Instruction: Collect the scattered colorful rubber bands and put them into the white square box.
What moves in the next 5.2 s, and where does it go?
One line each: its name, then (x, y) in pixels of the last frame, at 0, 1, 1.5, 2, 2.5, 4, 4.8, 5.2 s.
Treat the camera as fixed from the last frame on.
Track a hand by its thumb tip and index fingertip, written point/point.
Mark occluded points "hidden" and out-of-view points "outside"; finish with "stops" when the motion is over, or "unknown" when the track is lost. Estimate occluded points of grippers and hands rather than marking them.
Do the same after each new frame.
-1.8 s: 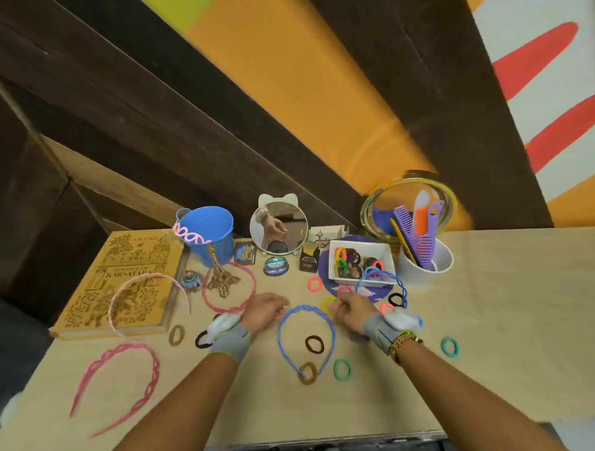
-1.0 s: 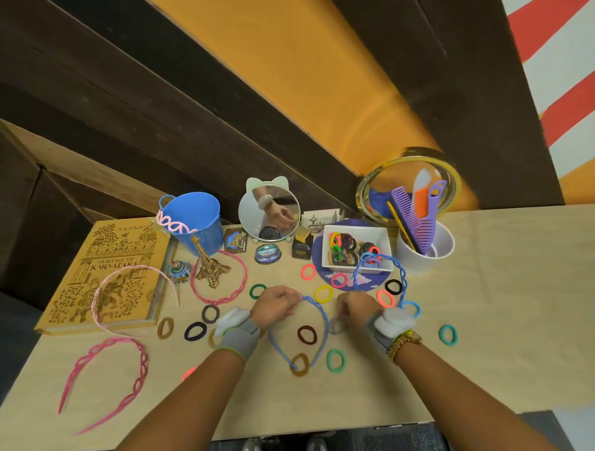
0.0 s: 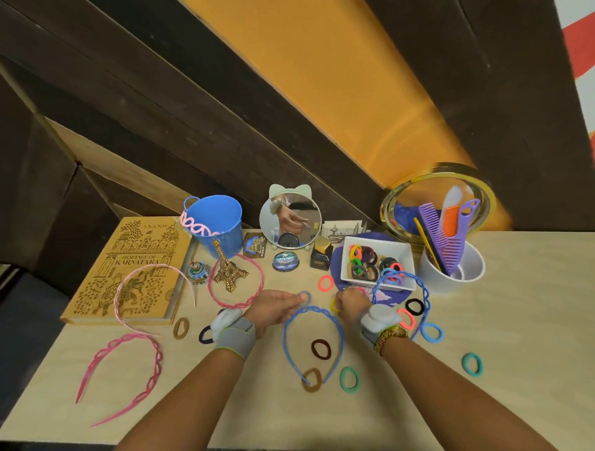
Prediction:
yellow rubber band: (337, 305) (291, 288) (277, 290) (274, 288) (261, 293) (195, 301) (173, 306) (167, 307)
coral pink rubber band: (325, 283) (323, 286) (322, 287) (295, 294) (269, 280) (200, 299) (179, 302) (172, 304)
dark green rubber band: (274, 299) (274, 299) (274, 299) (274, 299) (274, 299) (228, 330) (202, 331) (211, 315)
navy rubber band: (206, 335) (206, 335) (206, 335) (206, 335) (206, 335) (206, 335) (209, 324) (210, 318)
left hand: (306, 293)/(304, 301) (289, 280)/(290, 283) (274, 285)/(276, 289) (272, 285)/(269, 285) (256, 289)/(257, 292) (205, 292)/(208, 298) (184, 296)/(187, 301) (179, 298)/(181, 304)
right hand: (343, 306)/(339, 305) (320, 291)/(316, 289) (325, 288)/(323, 289) (296, 301)/(298, 292) (271, 286)/(273, 282) (227, 347)/(228, 334) (205, 340)/(203, 331) (215, 326)/(211, 318)

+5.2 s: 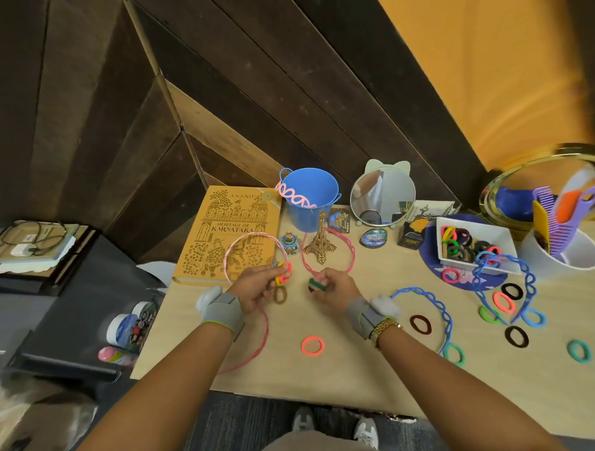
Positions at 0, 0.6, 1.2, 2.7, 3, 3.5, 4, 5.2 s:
yellow rubber band: (280, 273) (277, 279) (276, 282) (255, 284) (257, 281) (303, 264) (384, 248) (456, 240)
coral pink rubber band: (285, 271) (283, 277) (281, 280) (261, 283) (263, 280) (310, 265) (392, 250) hidden
dark green rubber band: (317, 285) (322, 288) (313, 330) (281, 289) (296, 287) (358, 250) (461, 253) (484, 236)
navy rubber band: (313, 287) (310, 310) (306, 334) (278, 292) (293, 291) hidden hidden hidden
dark gray rubber band: hidden hidden (310, 326) (280, 285) (296, 284) hidden hidden hidden
coral orange rubber band: (312, 346) (312, 346) (312, 346) (278, 295) (291, 293) (346, 251) (440, 251) (470, 244)
left hand: (288, 266)/(289, 272) (286, 272)/(286, 277) (285, 278)/(284, 282) (263, 279)/(261, 283) (266, 276)/(262, 280) (312, 260)/(312, 263) (391, 253)/(390, 249) (458, 232)/(455, 235)
right hand: (318, 295)/(313, 287) (328, 296)/(322, 286) (309, 344)/(307, 328) (277, 303)/(280, 286) (290, 297)/(295, 285) (339, 256)/(348, 252) (436, 254)/(446, 250) (498, 232)/(484, 238)

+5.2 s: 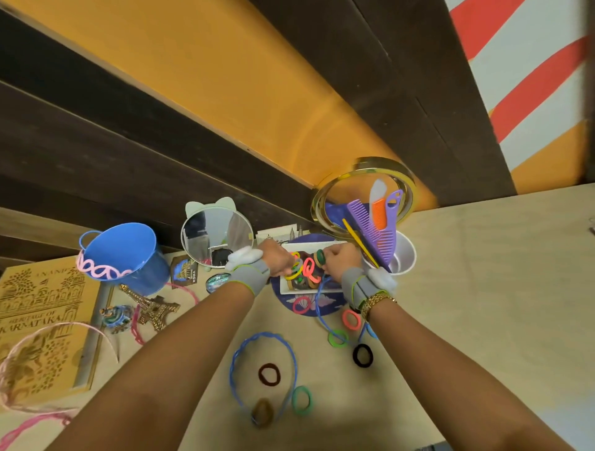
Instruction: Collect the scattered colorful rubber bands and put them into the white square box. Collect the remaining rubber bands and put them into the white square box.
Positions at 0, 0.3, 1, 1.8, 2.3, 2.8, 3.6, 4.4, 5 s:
blue plastic headband: (263, 374) (263, 374) (263, 374) (253, 351) (233, 332) (239, 335) stops
mint green rubber band: (301, 400) (301, 400) (301, 400) (296, 385) (271, 378) (274, 392) (267, 398) (272, 323) (255, 317)
maroon rubber band: (270, 375) (270, 375) (270, 375) (270, 375) (270, 375) (264, 391) (260, 392) (265, 317) (249, 312)
left hand: (293, 261)/(292, 263) (292, 257)/(290, 263) (255, 335)/(262, 330) (230, 338)/(231, 331) (206, 326)/(205, 320) (231, 313)/(232, 304) (261, 340)/(260, 329) (269, 320)/(261, 324) (257, 315)/(250, 318)
right hand: (329, 251)/(322, 259) (333, 253)/(320, 250) (315, 356)/(311, 355) (299, 383)/(298, 376) (272, 374)/(274, 362) (275, 389)/(269, 388) (262, 405)/(267, 395) (277, 312)/(290, 302) (304, 317)/(300, 306)

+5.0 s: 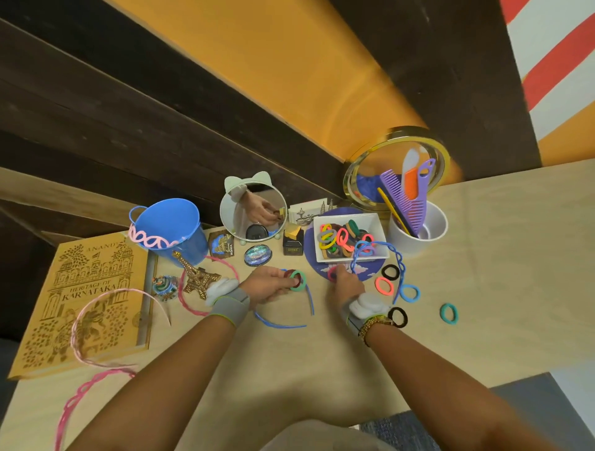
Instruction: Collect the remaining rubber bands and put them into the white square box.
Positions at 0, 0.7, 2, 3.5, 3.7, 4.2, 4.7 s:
blue plastic headband: (377, 266) (377, 266) (402, 272) (372, 333) stops
mint green rubber band: (297, 281) (305, 280) (341, 230) hidden hidden hidden hidden
pink rubber band: (333, 272) (310, 282) hidden hidden hidden hidden hidden
light blue rubber band: (409, 293) (409, 293) hidden (408, 289) (405, 281) (394, 270) (388, 277)
lime green rubber band: (372, 302) (372, 302) (372, 302) (372, 302) (371, 303) (372, 302) (363, 287)
left hand: (299, 280)/(293, 282) (308, 269)/(306, 278) (346, 231)/(340, 233) (383, 292)/(379, 291) (381, 302)/(374, 298) (374, 313)/(368, 308) (367, 292)/(360, 292)
right hand: (339, 283)/(334, 275) (311, 289)/(312, 289) (415, 268)/(411, 273) (412, 301)/(411, 296) (405, 286)/(409, 287) (391, 283)/(393, 276) (383, 287)/(389, 276)

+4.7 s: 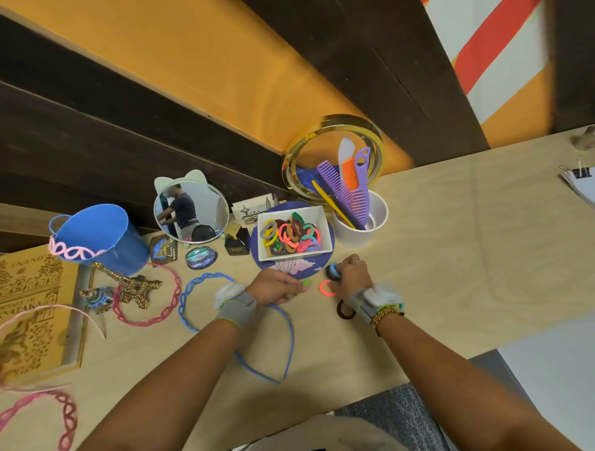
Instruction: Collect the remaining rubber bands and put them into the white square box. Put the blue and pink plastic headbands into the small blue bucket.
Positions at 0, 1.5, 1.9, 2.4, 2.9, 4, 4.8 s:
blue plastic headband: (264, 341) (264, 341) (264, 341) (264, 341) (264, 341) (214, 361) (43, 370)
light blue rubber band: (335, 271) (389, 293) (360, 271) (302, 218) (286, 213) stops
black rubber band: (331, 273) (386, 295) (354, 271) (297, 218) hidden hidden hidden
coral pink rubber band: (327, 288) (380, 310) (348, 287) (292, 234) (299, 246) stops
lime green rubber band: (305, 284) (344, 263) (317, 260) (275, 235) (276, 247) stops
dark brown rubber band: (346, 310) (378, 303) (345, 279) hidden hidden hidden hidden
teal rubber band: (401, 306) (393, 298) (367, 277) (336, 252) (306, 226) stops
left hand: (308, 289)/(303, 289) (346, 268)/(342, 269) (320, 261)/(317, 261) (271, 231)/(273, 233) (264, 236)/(271, 232) (222, 295)/(223, 294) (133, 304)/(132, 319)
right hand: (328, 281)/(337, 270) (385, 303)/(391, 292) (345, 286)/(351, 277) (291, 231)/(298, 223) (310, 226)/(305, 213) (261, 302)/(263, 300) (233, 285)/(238, 293)

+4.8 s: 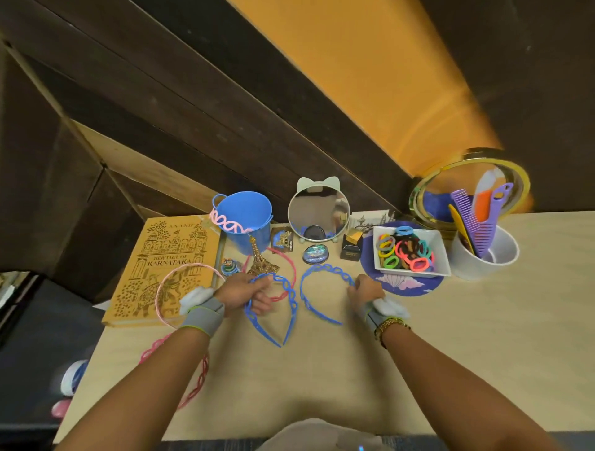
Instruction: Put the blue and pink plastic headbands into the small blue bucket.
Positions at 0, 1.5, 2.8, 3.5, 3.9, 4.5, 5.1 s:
blue plastic headband: (328, 293) (206, 315) (116, 287) (88, 309) (93, 305) (117, 277) (82, 293)
blue plastic headband: (271, 307) (199, 323) (105, 293) (78, 316) (81, 311) (106, 283) (69, 299)
pink plastic headband: (270, 274) (270, 275) (145, 269) (111, 293) (112, 291) (137, 259) (112, 278)
pale pink plastic headband: (190, 294) (190, 294) (194, 289) (201, 288) (202, 291) (156, 231) (117, 263)
left hand: (273, 279)/(270, 291) (216, 280)/(217, 290) (125, 244)/(129, 248) (82, 259)/(101, 274) (85, 257)/(103, 270) (111, 225)/(135, 233) (89, 237)/(80, 244)
right hand: (350, 285)/(353, 293) (289, 293)/(283, 292) (203, 293)/(200, 297) (199, 273)/(205, 265) (197, 267)/(203, 268) (127, 269)/(144, 250) (164, 317)/(171, 319)

